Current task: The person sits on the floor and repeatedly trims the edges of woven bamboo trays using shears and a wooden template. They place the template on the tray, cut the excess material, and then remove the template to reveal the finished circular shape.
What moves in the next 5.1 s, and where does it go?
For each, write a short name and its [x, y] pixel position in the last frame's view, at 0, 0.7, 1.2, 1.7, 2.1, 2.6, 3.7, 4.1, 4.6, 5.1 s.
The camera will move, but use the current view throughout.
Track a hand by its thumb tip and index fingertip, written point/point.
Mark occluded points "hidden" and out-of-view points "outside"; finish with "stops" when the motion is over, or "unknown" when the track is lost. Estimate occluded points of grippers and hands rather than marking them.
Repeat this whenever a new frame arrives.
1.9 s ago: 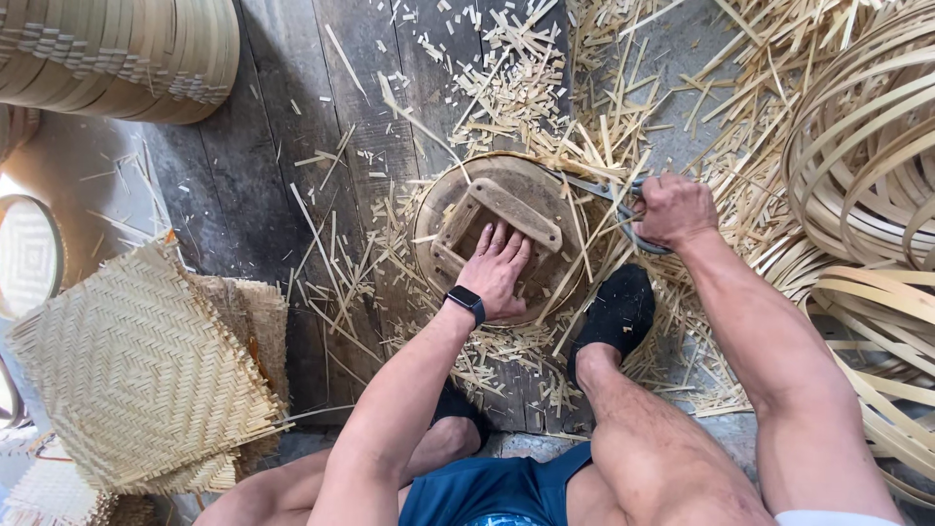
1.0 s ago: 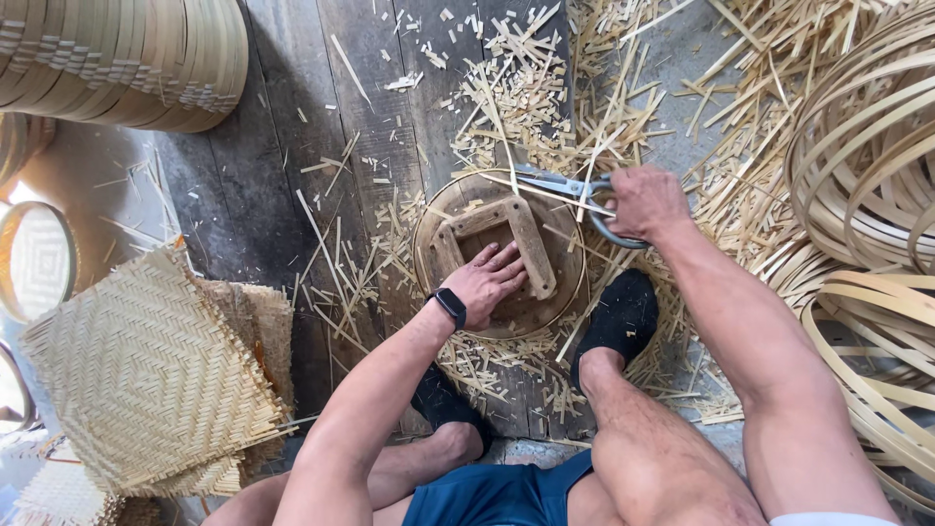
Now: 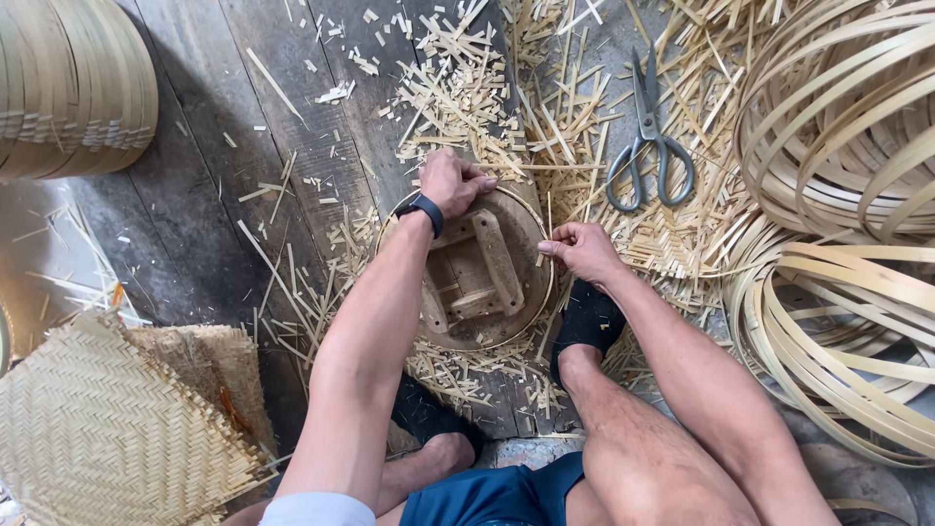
round wooden template: [470, 266] [469, 272] [483, 255] [467, 207] [469, 225] [491, 249] [491, 232] [467, 228] [435, 218] [435, 218]
round woven bamboo tray: [470, 266] [467, 274] [479, 259] [463, 211] [464, 231] [462, 238] outside hidden hidden hidden
woven bamboo mat: [117, 431] [117, 431] [117, 431] [117, 431] [117, 431] [117, 431] [117, 431] [69, 467] [66, 465] outside
left hand: [492, 183]/[479, 179] [394, 238]/[391, 237] [403, 286]/[412, 295] [443, 294]/[446, 299] [426, 289]/[419, 293] [445, 339]/[412, 282] [251, 239]/[147, 241] [167, 366]/[167, 371] [201, 376]/[142, 386] [12, 475]/outside
right hand: [540, 246]/[551, 246] [563, 262]/[568, 249] [567, 264]/[573, 252] [551, 245]/[556, 246] [548, 241]/[563, 224] [548, 221]/[496, 211] [557, 208]/[522, 189] [534, 247]/[513, 231] [525, 265]/[521, 274] [542, 253]/[533, 257]

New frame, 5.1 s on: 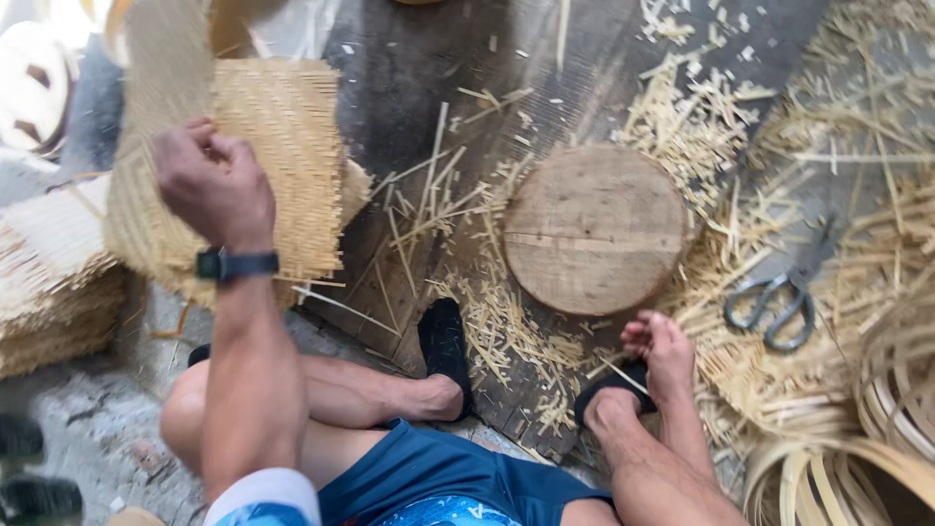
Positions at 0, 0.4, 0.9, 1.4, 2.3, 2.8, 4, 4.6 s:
woven bamboo mat: [164, 102] [609, 252] [604, 243] [628, 235] [591, 236] [595, 222] [618, 256] [618, 256]
bamboo hoop: hidden hidden hidden hidden hidden outside [705, 318] [699, 269]
left hand: [211, 143]/[208, 133] [544, 332]/[558, 321] [522, 224]/[509, 217] [545, 235]/[531, 242] [522, 232]/[509, 228] [531, 215]/[494, 174] [577, 193]/[582, 223] [531, 203]/[527, 247]
right hand: [657, 314]/[639, 313] [694, 293]/[680, 287] [668, 284]/[692, 289] [580, 296]/[597, 251] [750, 341]/[789, 321] outside outside outside/[886, 359]

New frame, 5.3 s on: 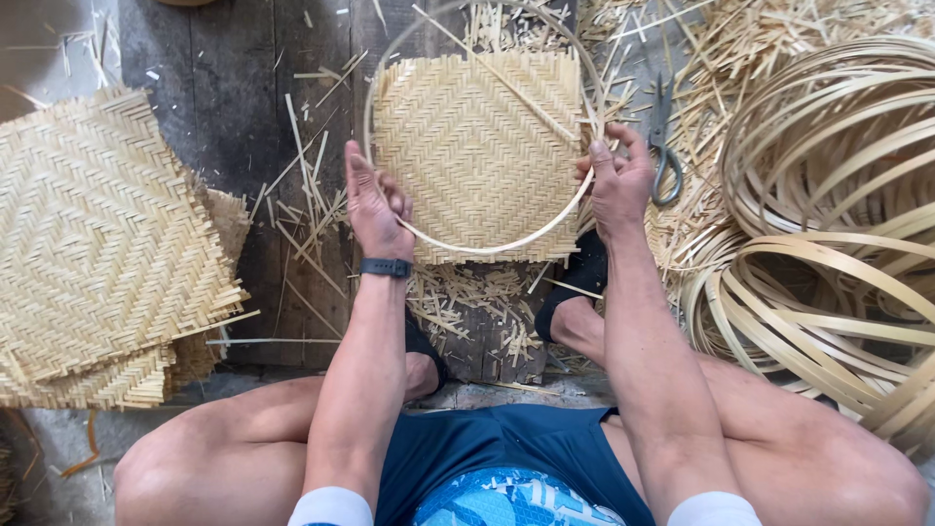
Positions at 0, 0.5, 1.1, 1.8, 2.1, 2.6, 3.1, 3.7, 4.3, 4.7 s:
woven bamboo mat: [476, 156] [476, 156] [476, 156] [476, 156] [446, 157] [457, 155] [465, 162] [469, 178] [465, 181] [465, 171]
bamboo hoop: [485, 127] [467, 170] [469, 173] [465, 180] [452, 171] [459, 165] [467, 171] [468, 184] [468, 186] [466, 176]
left hand: [357, 169]/[369, 151] [381, 190]/[371, 181] [383, 193]/[375, 189] [385, 201]/[377, 198] [445, 113]/[435, 83] [453, 96]/[456, 98] [461, 101]/[454, 119] [453, 107]/[451, 120] [377, 154]/[387, 182] [378, 141]/[389, 169]
right hand: [596, 149]/[599, 137] [555, 176]/[561, 166] [557, 176]/[562, 170] [549, 186]/[556, 178] [434, 284]/[426, 226] [452, 160]/[453, 144] [511, 78]/[515, 102] [529, 117]/[518, 143] [391, 136]/[441, 147] [427, 274]/[414, 226]

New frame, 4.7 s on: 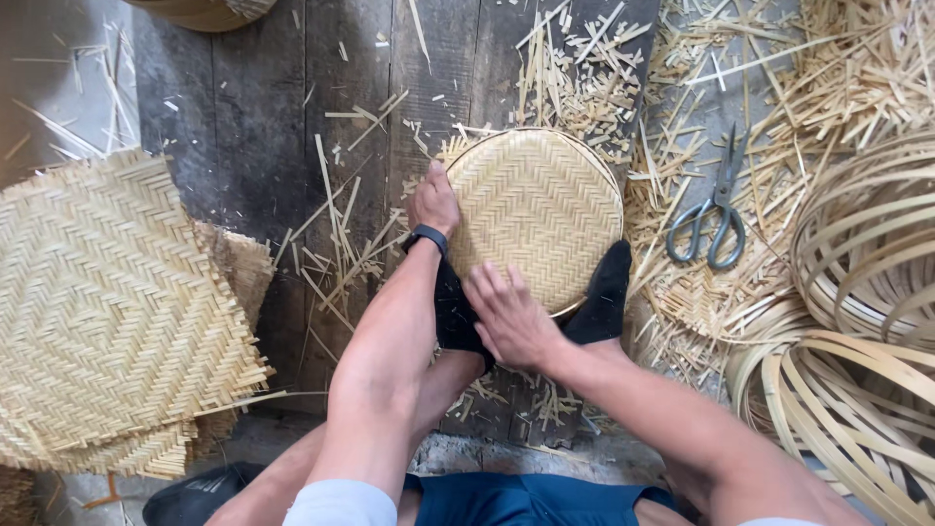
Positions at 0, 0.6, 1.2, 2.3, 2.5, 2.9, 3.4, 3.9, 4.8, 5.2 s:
metal shears: [720, 200] [720, 200] [720, 200] [720, 200] [720, 200] [711, 213] [661, 272] [643, 250] [657, 236] [630, 232]
woven bamboo mat: [532, 222] [529, 236] [513, 240] [543, 254] [536, 267] [548, 264] stops
bamboo hoop: [532, 225] [529, 238] [513, 242] [539, 259] [534, 272] [544, 270] [542, 253] [547, 253] [552, 253] [546, 259]
left hand: [434, 159]/[442, 182] [405, 204]/[378, 202] [402, 201]/[410, 204] [498, 277]/[474, 230] [503, 278]/[490, 231] [593, 253]/[519, 215] [583, 266]/[552, 211] [578, 281]/[568, 217] [555, 305]/[592, 249] [548, 313]/[572, 254]
right hand: [477, 326]/[468, 276] [628, 264]/[626, 250] [614, 226]/[590, 227] [550, 251]/[540, 205] [551, 273]/[556, 227] [685, 261]/[728, 249] [651, 293]/[674, 281] [651, 265]/[670, 267] [669, 253]/[688, 257] [647, 244]/[665, 242]

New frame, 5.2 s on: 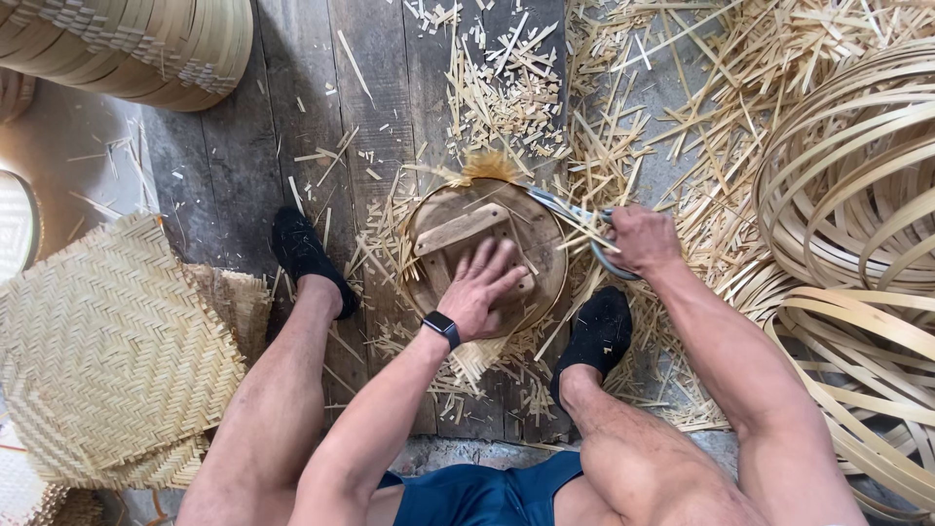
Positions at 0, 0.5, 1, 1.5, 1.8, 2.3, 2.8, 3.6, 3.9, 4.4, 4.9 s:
metal shears: [589, 224] [596, 231] [599, 223] [590, 217] [581, 215] [583, 220] [595, 221] [561, 208] [577, 216] [567, 207] [578, 209]
left hand: [504, 310]/[516, 250] [534, 294]/[494, 238] [522, 317]/[504, 246] [502, 331]/[510, 260] [500, 317]/[504, 256] [529, 289]/[489, 226] [515, 310]/[513, 238] [543, 267]/[486, 234] [545, 286]/[502, 237] [540, 304]/[509, 242] [519, 326]/[516, 256]
right hand: [606, 232]/[625, 229] [626, 231]/[631, 236] [619, 224]/[635, 234] [606, 221]/[621, 214] [606, 220]/[616, 220] [608, 224]/[621, 228] [616, 226]/[630, 224] [587, 212]/[599, 211] [596, 214]/[614, 218] [579, 209]/[602, 205] [592, 223]/[616, 214]

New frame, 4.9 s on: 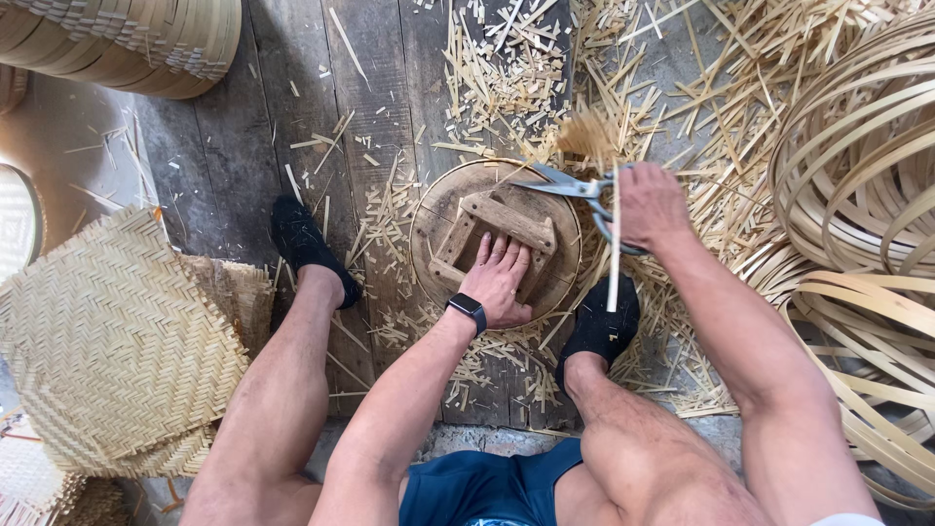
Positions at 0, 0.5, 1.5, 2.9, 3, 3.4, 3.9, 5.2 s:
metal shears: [587, 191] [613, 185] [676, 192] [655, 162] [655, 162] [655, 162] [655, 162] hidden
round wooden template: [497, 243] [494, 250] [491, 254] [490, 253] [487, 252] [496, 244] [481, 201] [623, 208]
woven bamboo mat: [497, 243] [494, 250] [491, 254] [490, 253] [487, 252] [496, 244] [481, 201] [450, 193]
bamboo hoop: [497, 243] [494, 250] [491, 254] [490, 253] [487, 252] [496, 244] [481, 201] [450, 193]
left hand: [528, 314]/[524, 241] [497, 328]/[523, 263] [491, 322]/[514, 277] [429, 200]/[424, 201] [429, 202]/[424, 201] [415, 256]/[415, 261] [445, 274]/[442, 276] [427, 267]/[437, 265]
right hand: [603, 204]/[629, 193] [638, 194]/[659, 207] [668, 219]/[685, 220] [562, 259]/[571, 257] [564, 259]/[572, 257] [570, 256]/[578, 253] [555, 241]/[560, 237] [658, 250]/[649, 213]

